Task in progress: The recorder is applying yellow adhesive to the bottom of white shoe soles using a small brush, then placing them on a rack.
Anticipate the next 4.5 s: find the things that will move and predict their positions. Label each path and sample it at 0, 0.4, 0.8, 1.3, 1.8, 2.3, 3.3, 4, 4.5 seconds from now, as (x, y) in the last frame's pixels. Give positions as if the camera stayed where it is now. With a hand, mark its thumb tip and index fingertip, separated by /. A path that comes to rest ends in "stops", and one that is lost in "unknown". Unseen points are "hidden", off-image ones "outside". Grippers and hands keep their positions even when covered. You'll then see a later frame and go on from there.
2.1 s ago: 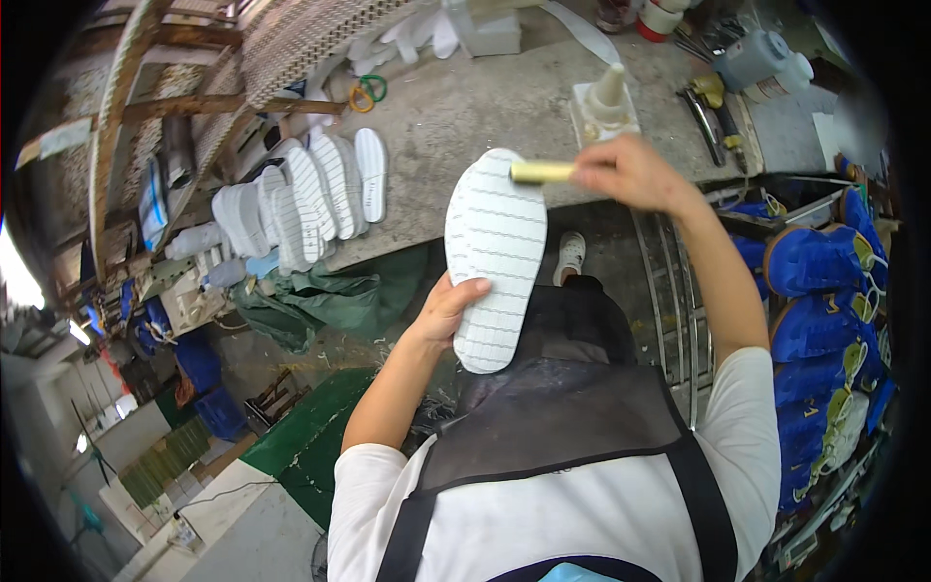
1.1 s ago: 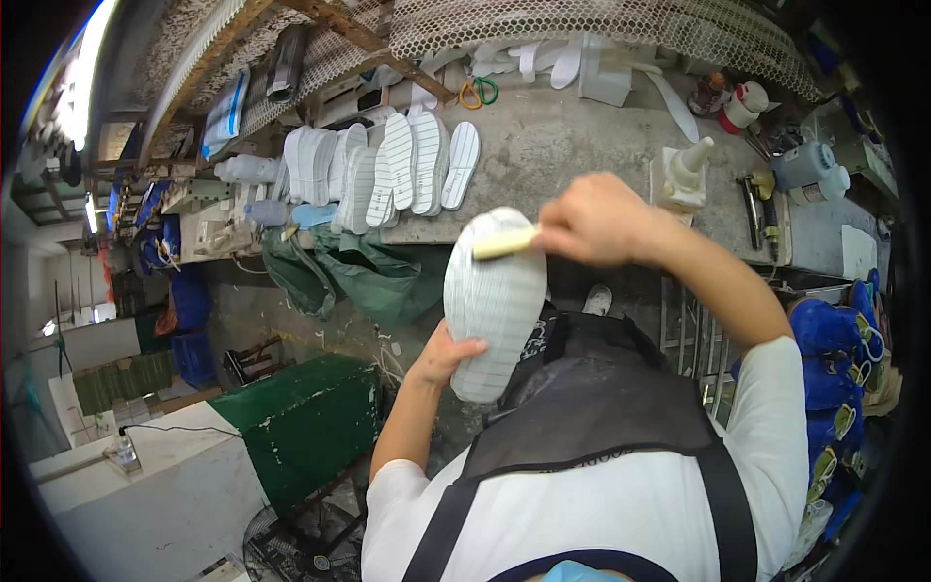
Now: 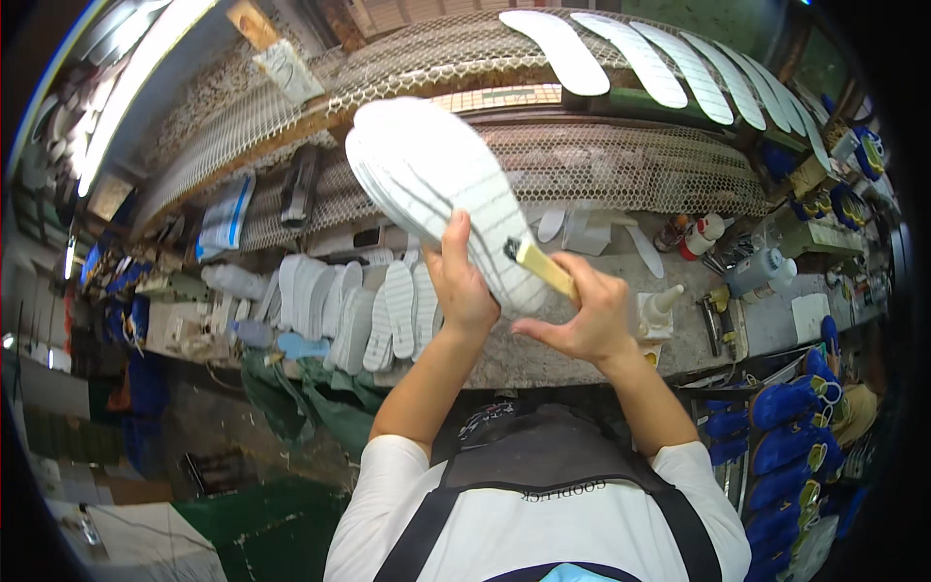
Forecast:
small yellow-handled brush: (541, 266) (557, 55) (599, 185) (638, 368) (608, 358) (520, 393) (442, 497) (455, 182) (492, 286)
stack of white soles: (441, 208) (441, 98) (459, 300) (538, 439) (571, 422) (472, 420) (401, 395) (349, 228) (444, 395)
white shoe sole: (455, 199) (496, 39) (488, 57) stops
white shoe sole: hidden hidden (459, 300) (542, 438) (575, 422) (473, 421) (404, 395) (388, 143) (415, 55)
left hand: (453, 216)/(459, 188) (448, 88)/(453, 70) (441, 308)/(470, 298) (531, 453)/(543, 443) (572, 436)/(577, 414) (463, 434)/(487, 408) (392, 380)/(414, 364) (363, 244)/(382, 216) (423, 396)/(462, 377)
right hand: (518, 321)/(554, 261) (512, 125)/(570, 89) (566, 235)/(606, 188) (642, 377)/(646, 381) (626, 382)/(627, 382) (541, 409)/(550, 406) (467, 488)/(479, 471) (438, 239)/(480, 200) (484, 320)/(508, 263)

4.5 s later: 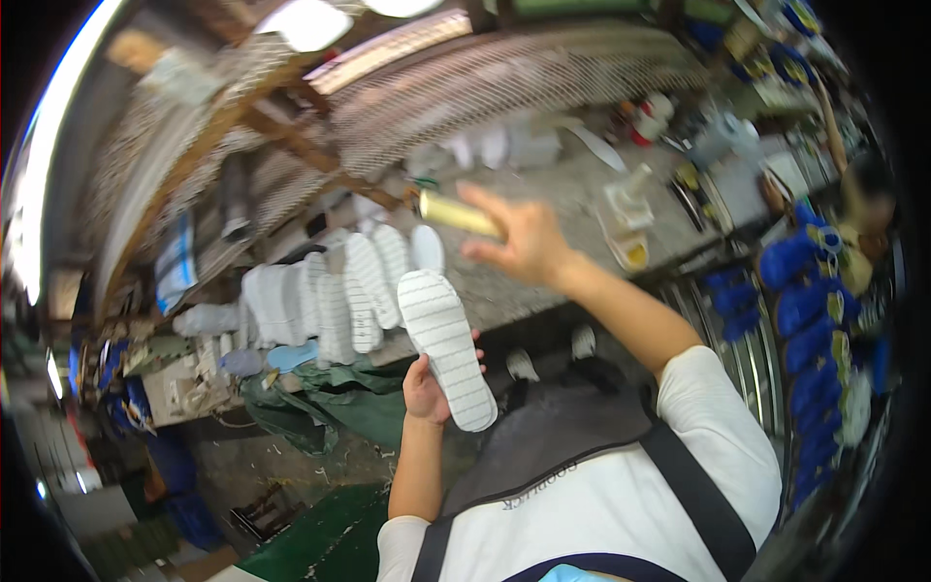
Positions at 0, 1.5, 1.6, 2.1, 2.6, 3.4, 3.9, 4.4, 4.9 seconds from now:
small yellow-handled brush: (460, 217) (529, 289) (520, 302) (430, 308) (476, 291) (507, 273) (522, 264) (629, 274) (629, 270)
stack of white soles: (447, 349) (488, 339) (483, 365) (435, 392) (387, 320) (341, 338) (422, 333) (574, 313) (586, 337)
white shoe sole: (447, 349) (487, 339) (483, 365) (435, 391) (389, 317) (251, 34) (263, 68) stops
white shoe sole: hidden hidden hidden hidden hidden (341, 338) (422, 333) (574, 313) (586, 337)
left hand: (426, 358)/(459, 326) (475, 347)/(500, 326) (474, 384)/(489, 349) (447, 429)/(442, 392) (387, 323)/(392, 300) (338, 354)/(355, 322) (398, 348)/(429, 321) (574, 320)/(563, 316) (587, 345)/(586, 341)
right hand: (463, 254)/(469, 190) (554, 304)/(561, 304) (547, 300)/(556, 300) (457, 306)/(480, 287) (480, 358)/(494, 320) (256, 87)/(320, 38) (538, 283)/(538, 279) (638, 284)/(644, 290) (639, 276)/(644, 281)

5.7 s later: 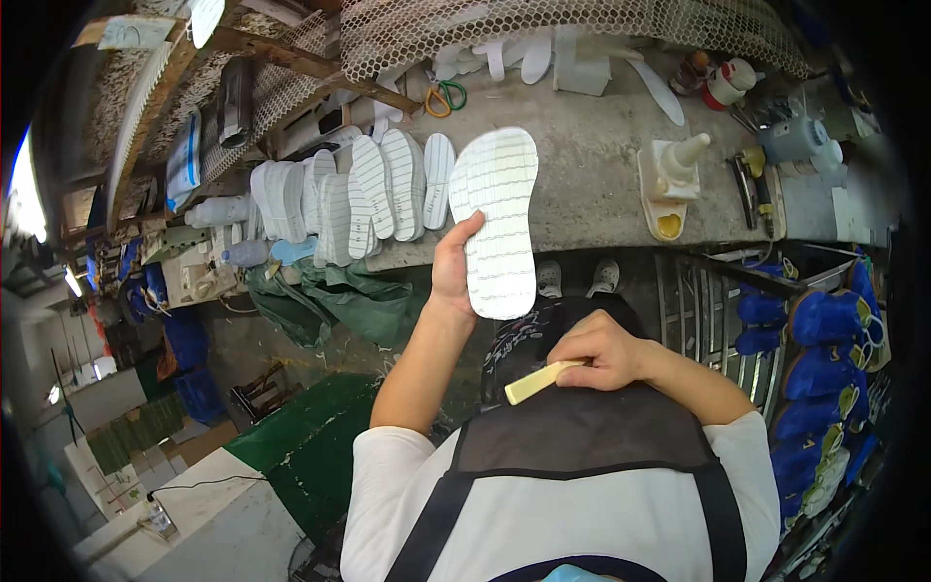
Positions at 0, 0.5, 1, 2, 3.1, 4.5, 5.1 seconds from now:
small yellow-handled brush: (538, 381) (520, 213) (613, 233) (661, 238) (643, 142) (723, 254) (663, 227)
stack of white soles: (496, 223) (483, 260) (623, 119) (575, 243) (532, 218) outside (527, 286)
white shoe sole: (496, 223) (483, 260) (638, 118) hidden hidden (778, 24) (778, 24)
white shoe sole: hidden hidden hidden (583, 239) (538, 219) outside (738, 4)
left hand: (478, 218)/(508, 202) (469, 293)/(486, 253) (629, 122)/(626, 115) (566, 230)/(568, 235) (512, 234)/(534, 209) outside (514, 278)/(532, 275)
right hand: (566, 332)/(574, 326) (582, 194)/(598, 199) (644, 249)/(657, 251) (670, 252)/(673, 262) (632, 221)/(643, 230) (728, 269)/(728, 286) (673, 241)/(677, 250)

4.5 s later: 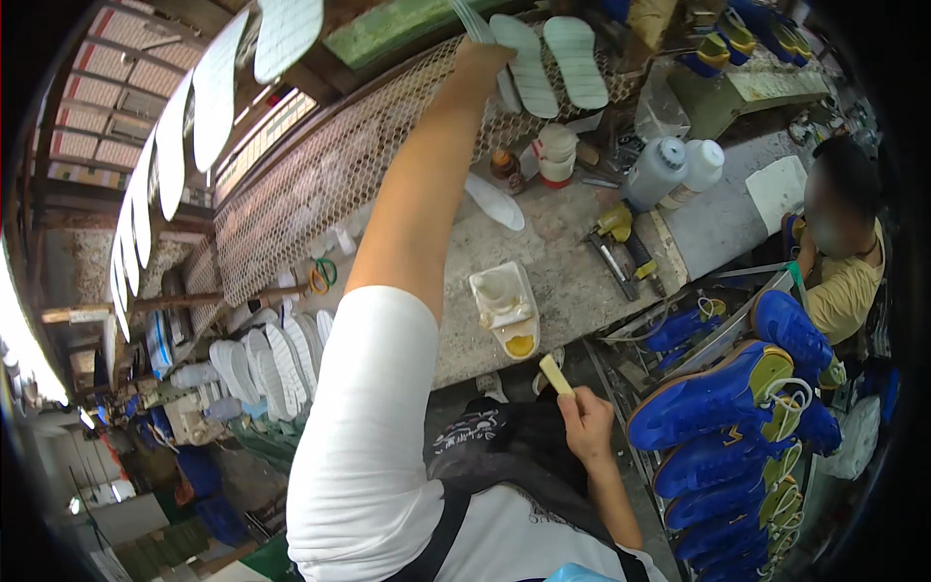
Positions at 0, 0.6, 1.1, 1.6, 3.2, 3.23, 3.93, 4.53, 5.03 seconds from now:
small yellow-handled brush: (557, 378) (537, 342) (405, 366) (393, 530) (541, 414) (546, 414) (541, 345) (426, 378) (417, 537)
stack of white soles: (482, 35) (395, 434) (374, 426) (329, 464) (427, 124) (441, 103) (420, 425) (418, 449) (340, 472)
white shoe sole: hidden (399, 433) (384, 421) (333, 460) (432, 123) (447, 103) hidden hidden (478, 98)
white shoe sole: hidden hidden hidden hidden hidden hidden (408, 424) (391, 465) (304, 507)
left hand: (498, 41)/(491, 42) (380, 431)/(402, 423) (361, 435)/(382, 416) (314, 465)/(322, 446) (425, 116)/(422, 105) (435, 84)/(430, 75) (406, 424)/(431, 422) (404, 458)/(422, 440) (326, 472)/(336, 453)
right hand: (561, 394)/(572, 405) (547, 355)/(559, 358) (426, 386)/(438, 382) (381, 501)/(391, 490) (547, 431)/(561, 436) (552, 433)/(565, 439) (550, 357)/(564, 360) (448, 394)/(458, 391) (413, 513)/(424, 501)

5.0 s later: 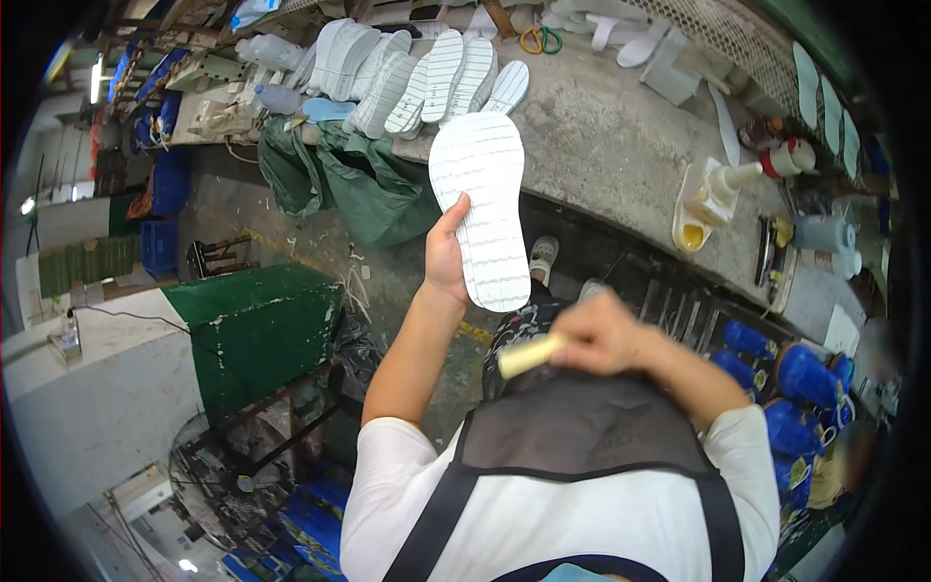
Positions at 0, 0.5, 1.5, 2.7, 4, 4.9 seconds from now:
small yellow-handled brush: (529, 355) (532, 207) (707, 303) (607, 210) (516, 179) (699, 258)
stack of white soles: (483, 211) (497, 242) (764, 32) (567, 224) (484, 224) (718, 10)
white shoe sole: (483, 211) (497, 243) (789, 47) (783, 61) stops
white shoe sole: hidden hidden hidden (563, 226) (487, 224) (724, 12)
left hand: (463, 199)/(496, 185) (473, 268)/(494, 245) (776, 27)/(771, 23) (560, 211)/(574, 207) (467, 244)/(484, 220) outside
right hand: (559, 318)/(573, 310) (566, 219)/(591, 216) (708, 318)/(702, 335) (629, 226)/(638, 229) (545, 178)/(577, 180) (696, 277)/(685, 292)

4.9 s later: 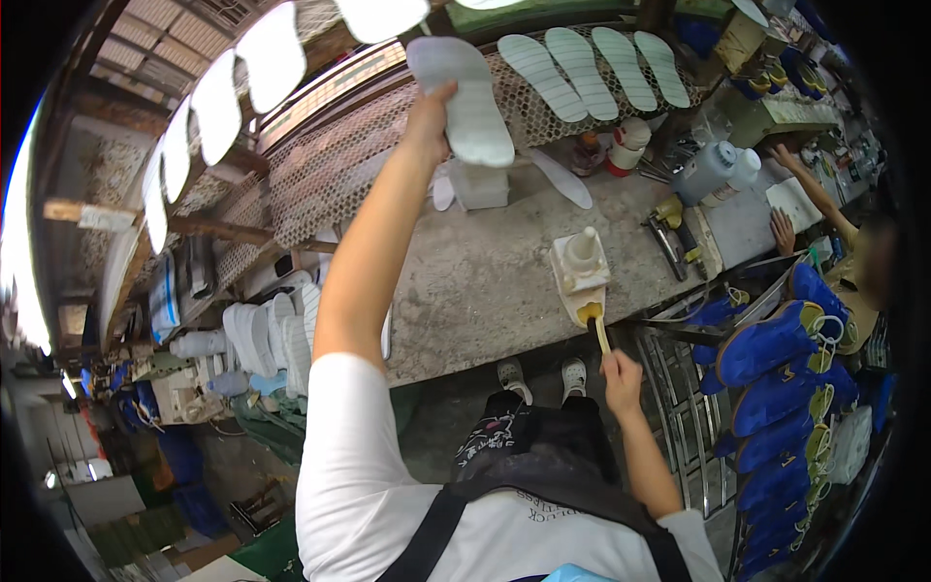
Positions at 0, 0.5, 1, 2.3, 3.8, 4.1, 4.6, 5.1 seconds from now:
small yellow-handled brush: (601, 335) (600, 321) (574, 347) (425, 364) (588, 315) (589, 321) (489, 477) (447, 321)
stack of white soles: (464, 100) (426, 173) (525, 421) (430, 443) (479, 405) (522, 398) (432, 382) (420, 421)
white shoe sole: (467, 100) (507, 103) stops
white shoe sole: hidden (487, 173) (528, 421) (419, 467) hidden hidden hidden (432, 158)
left hand: (456, 83)/(457, 79) (413, 149)/(439, 158) (517, 412)/(525, 408) (420, 469)/(433, 439) (465, 398)/(485, 397) (516, 395)/(520, 384) (412, 371)/(427, 351) (399, 445)/(424, 420)
right hand: (606, 354)/(607, 369) (610, 333)/(619, 345) (589, 351)/(599, 372) (449, 387)/(477, 368) (596, 323)/(610, 330) (598, 323)/(606, 351) (501, 437)/(520, 419) (472, 332)/(495, 336)

